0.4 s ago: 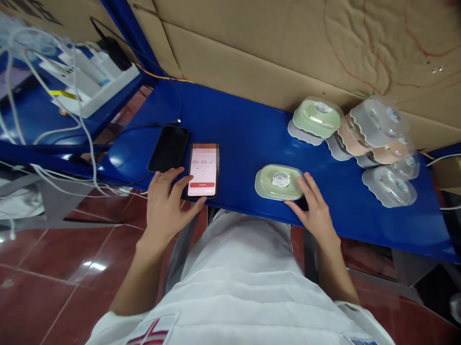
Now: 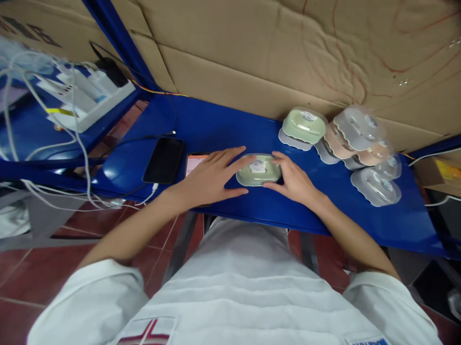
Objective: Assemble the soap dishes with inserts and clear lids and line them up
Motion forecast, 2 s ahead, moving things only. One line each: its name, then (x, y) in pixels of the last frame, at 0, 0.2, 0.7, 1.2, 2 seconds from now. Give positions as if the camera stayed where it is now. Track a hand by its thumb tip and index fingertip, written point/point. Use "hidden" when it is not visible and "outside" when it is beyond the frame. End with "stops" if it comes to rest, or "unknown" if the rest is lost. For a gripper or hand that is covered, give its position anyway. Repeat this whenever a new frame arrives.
green soap dish with clear lid: (258, 170) (247, 154) (229, 130) (233, 131) (240, 128)
smartphone with lit screen: (194, 165) (194, 165) (199, 176) (226, 179) (236, 184)
clear lid with sticker: (305, 121) (305, 121) (305, 121) (305, 121) (295, 125)
left hand: (244, 189)/(251, 161) (239, 165)/(246, 149) (223, 137)/(226, 124) (228, 141)/(232, 126) (237, 128)/(237, 125)
right hand: (263, 186)/(267, 161) (255, 168)/(256, 142) (191, 215)/(175, 201) (212, 220)/(205, 198) (291, 134)/(293, 114)

